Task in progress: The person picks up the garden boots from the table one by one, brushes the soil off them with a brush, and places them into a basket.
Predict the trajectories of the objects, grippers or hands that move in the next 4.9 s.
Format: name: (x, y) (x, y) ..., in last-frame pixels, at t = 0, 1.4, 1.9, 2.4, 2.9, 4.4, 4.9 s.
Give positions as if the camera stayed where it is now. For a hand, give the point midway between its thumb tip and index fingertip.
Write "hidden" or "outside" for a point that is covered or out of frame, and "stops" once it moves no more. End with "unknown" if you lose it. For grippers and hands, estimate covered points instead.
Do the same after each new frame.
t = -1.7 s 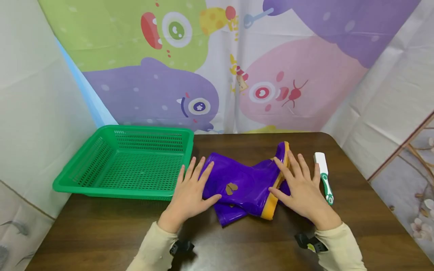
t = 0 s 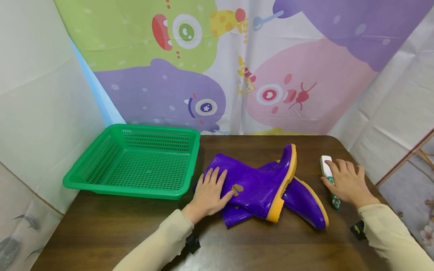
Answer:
purple rubber boot with yellow sole: (255, 187) (255, 187) (256, 184) (258, 180) (259, 175) (260, 170) (260, 180)
white brush with green handle: (330, 179) (335, 177) (339, 174) (346, 161) (347, 151) hidden hidden
left hand: (227, 178) (226, 190) (226, 185) (227, 176) (228, 172) (237, 168) (232, 184)
right hand: (316, 167) (329, 182) (339, 180) (344, 168) (348, 158) (308, 160) (306, 163)

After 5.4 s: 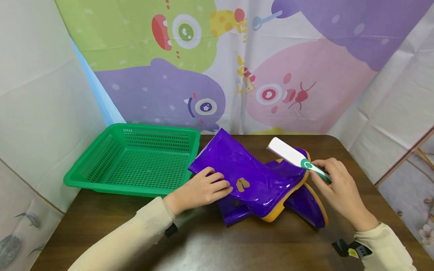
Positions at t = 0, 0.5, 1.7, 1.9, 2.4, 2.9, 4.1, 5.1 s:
purple rubber boot with yellow sole: (251, 178) (243, 183) (241, 187) (241, 186) (240, 186) (241, 184) (243, 184) (261, 181)
white brush with green handle: (300, 160) (300, 162) (296, 163) (297, 165) (298, 165) (299, 165) (295, 166) (310, 156)
left hand: (226, 188) (215, 191) (200, 177) (198, 172) (196, 164) (197, 158) (202, 161) (243, 147)
right hand: (306, 168) (306, 169) (302, 170) (302, 171) (304, 172) (305, 171) (303, 168) (317, 161)

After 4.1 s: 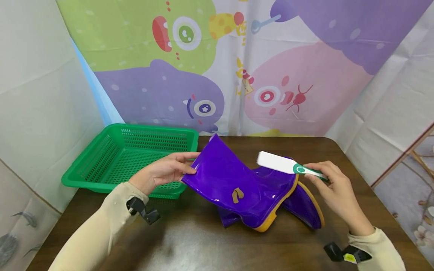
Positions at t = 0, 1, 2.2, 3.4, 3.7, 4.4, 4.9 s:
purple rubber boot with yellow sole: (241, 184) (260, 182) (232, 157) (215, 165) (210, 166) stops
white brush with green handle: (292, 167) (307, 157) (296, 154) (265, 164) (256, 165) (245, 166) (236, 168)
left hand: (200, 162) (241, 149) (222, 124) (189, 148) (181, 151) (177, 155) (176, 155)
right hand: (300, 170) (314, 163) (301, 159) (272, 167) (262, 168) (252, 168) (244, 170)

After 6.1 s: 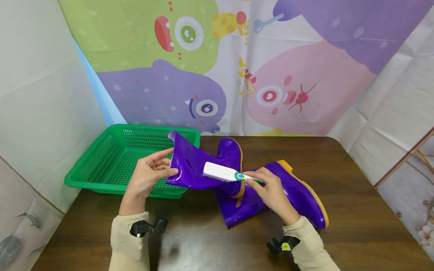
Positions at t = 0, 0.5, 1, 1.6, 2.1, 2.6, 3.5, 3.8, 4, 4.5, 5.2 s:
white brush with green handle: (233, 175) (236, 175) (238, 174) (240, 173) (243, 172) (247, 171) (252, 167) (247, 166) (242, 167) (226, 170) (229, 169)
right hand: (241, 176) (243, 175) (245, 175) (248, 174) (250, 173) (254, 171) (260, 167) (255, 167) (250, 167) (235, 171) (237, 170)

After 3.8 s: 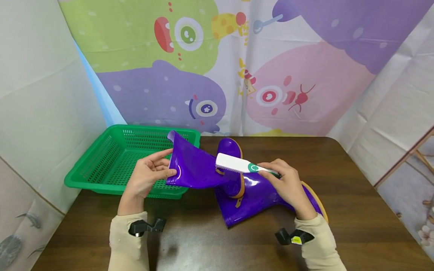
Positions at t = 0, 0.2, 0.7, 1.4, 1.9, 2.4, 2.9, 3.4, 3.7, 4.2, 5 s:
white brush with green handle: (247, 166) (241, 167) (226, 171) (229, 169) (234, 170) (244, 168) (247, 168) (256, 167) (259, 167) (262, 166) (263, 159)
right hand: (255, 167) (249, 167) (234, 171) (237, 170) (240, 170) (249, 168) (253, 168) (261, 167) (265, 167) (267, 166) (268, 161)

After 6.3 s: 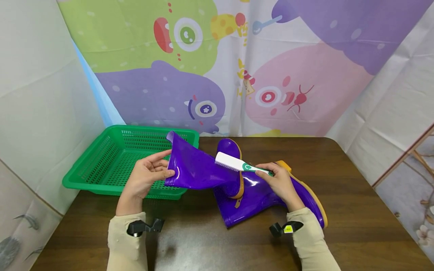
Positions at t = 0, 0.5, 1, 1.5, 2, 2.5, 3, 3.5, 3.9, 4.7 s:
purple rubber boot with yellow sole: (207, 168) (207, 168) (207, 168) (207, 168) (210, 167) (222, 163) (229, 158) (225, 150) (217, 142) (224, 148)
white brush with green handle: (243, 166) (250, 165) (256, 165) (263, 165) (273, 161) (280, 159) (281, 158) (281, 158) (281, 159) (285, 157)
left hand: (174, 159) (174, 160) (172, 159) (172, 157) (176, 153) (197, 141) (213, 125) (217, 110) (213, 102) (222, 110)
right hand: (252, 167) (258, 167) (264, 166) (272, 166) (281, 163) (287, 162) (288, 162) (289, 162) (288, 162) (292, 161)

